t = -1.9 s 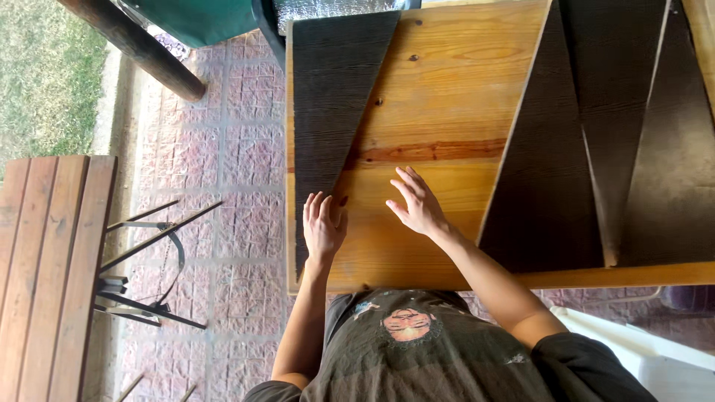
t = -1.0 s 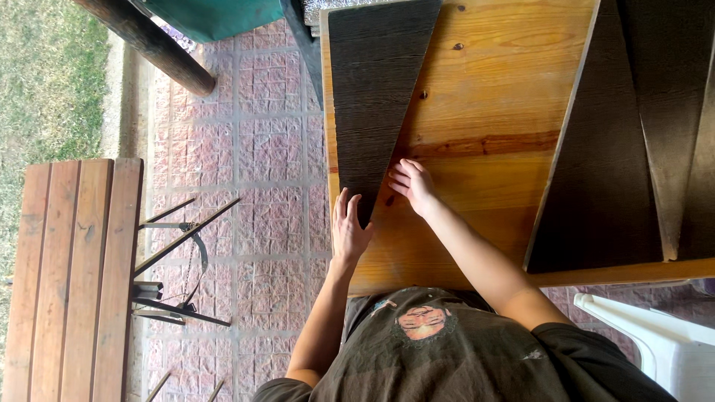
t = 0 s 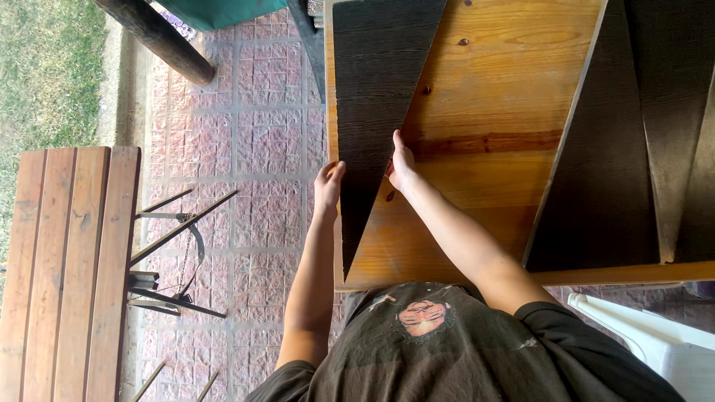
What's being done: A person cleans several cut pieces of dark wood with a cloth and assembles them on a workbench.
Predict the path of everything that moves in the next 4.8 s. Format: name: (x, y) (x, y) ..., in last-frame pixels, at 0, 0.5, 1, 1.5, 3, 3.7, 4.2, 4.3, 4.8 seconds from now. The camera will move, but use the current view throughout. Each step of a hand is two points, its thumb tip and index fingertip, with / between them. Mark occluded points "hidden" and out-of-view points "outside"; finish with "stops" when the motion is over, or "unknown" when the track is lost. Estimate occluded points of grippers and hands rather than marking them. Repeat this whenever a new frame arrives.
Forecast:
dark triangular wood panel: (378, 89) (378, 88) (387, 75) (448, 72) (518, 82) (534, 77) (530, 80) (532, 80) (536, 77)
left hand: (343, 160)/(334, 161) (356, 150)/(349, 168) (363, 156)/(353, 173) (413, 162)/(400, 181) (490, 146)/(472, 160) (508, 142)/(489, 155) (505, 143)/(487, 158) (506, 143)/(488, 159) (513, 140)/(492, 156)
right hand: (395, 126)/(386, 143) (400, 127)/(383, 139) (414, 121)/(397, 127) (470, 126)/(462, 134) (507, 163)/(520, 134) (522, 154)/(528, 128) (525, 151)/(529, 128) stops

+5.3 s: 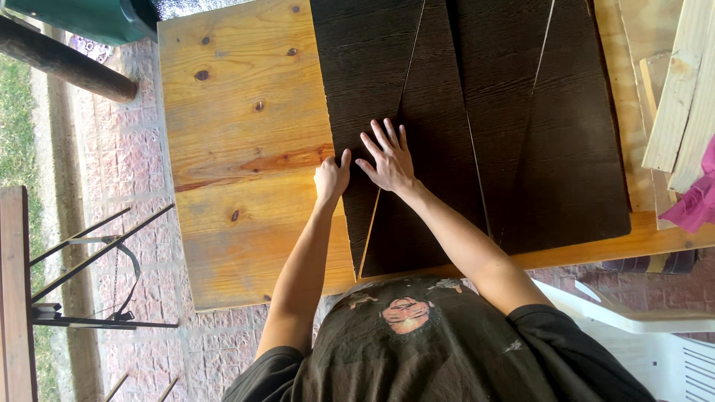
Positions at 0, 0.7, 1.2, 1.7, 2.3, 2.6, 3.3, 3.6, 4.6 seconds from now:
left hand: (351, 148)/(340, 166) (356, 146)/(337, 165) (357, 146)/(337, 165) (357, 150)/(337, 168) (362, 168)/(349, 153) (378, 189)/(355, 167) (381, 201)/(359, 181) (381, 202)/(361, 183) (536, 200)/(530, 175)
right hand: (354, 159)/(361, 135) (357, 159)/(362, 134) (356, 160)/(362, 134) (357, 162)/(361, 133) (357, 163)/(362, 135) (369, 176)/(374, 149) (379, 183)/(381, 163) (386, 187)/(388, 169) (570, 191)/(575, 179)

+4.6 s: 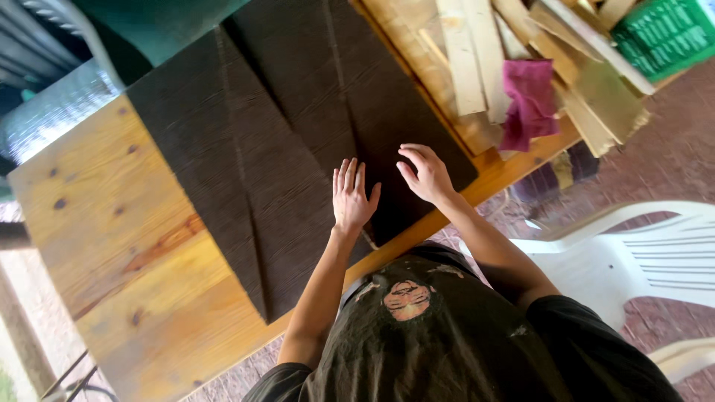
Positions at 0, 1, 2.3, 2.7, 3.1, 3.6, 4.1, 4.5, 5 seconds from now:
magenta cloth: (527, 103) (527, 103) (417, 129) (317, 200) (291, 234) (290, 238) (264, 284) (274, 291) (257, 290)
left hand: (381, 182)/(364, 163) (485, 124)/(476, 99) (361, 197)/(339, 180) (292, 247)/(267, 236) (263, 272)/(244, 267) (258, 279)/(241, 276) (227, 301)/(220, 291) (235, 294)/(231, 283) (229, 303)/(219, 290)
right hand: (399, 162)/(398, 150) (499, 114)/(535, 84) (434, 146)/(434, 127) (340, 208)/(327, 196) (311, 238)/(294, 232) (302, 251)/(277, 244) (268, 290)/(251, 298) (278, 300)/(263, 305) (262, 301)/(243, 307)

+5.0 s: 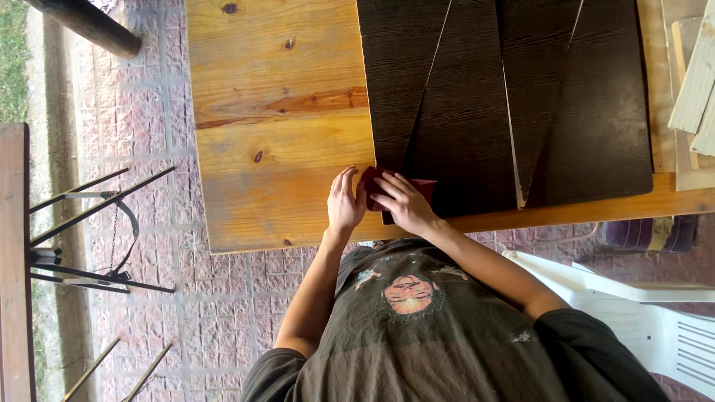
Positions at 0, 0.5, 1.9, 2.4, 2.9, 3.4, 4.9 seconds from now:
magenta cloth: (382, 189) (388, 157) (407, 133) (397, 147) (383, 127) (401, 124) (398, 116)
left hand: (359, 186)/(357, 169) (371, 182)/(363, 168) (387, 184)/(375, 170) (387, 185)/(375, 170) (387, 185)/(375, 170) (387, 186)/(375, 171) (408, 168)/(389, 146)
right hand: (389, 200)/(372, 196) (395, 170)/(378, 159) (410, 146)/(397, 130) (395, 165)/(388, 147) (379, 141)/(373, 126) (398, 140)/(392, 123) (396, 135)/(388, 115)

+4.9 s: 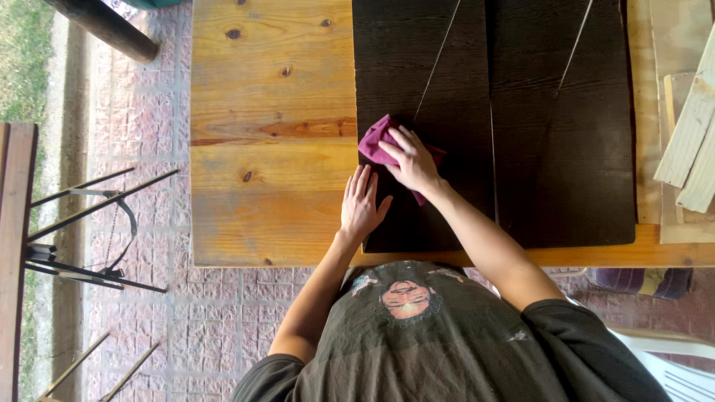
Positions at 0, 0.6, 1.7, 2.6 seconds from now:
magenta cloth: (388, 144) (381, 132) (401, 115) (404, 98)
left hand: (394, 196)/(376, 173) (403, 184)/(386, 160) (402, 184)/(386, 162) (392, 165)/(385, 149)
right hand: (386, 162)/(378, 142) (379, 149)/(371, 131) (397, 132)/(393, 112) (399, 113)/(397, 91)

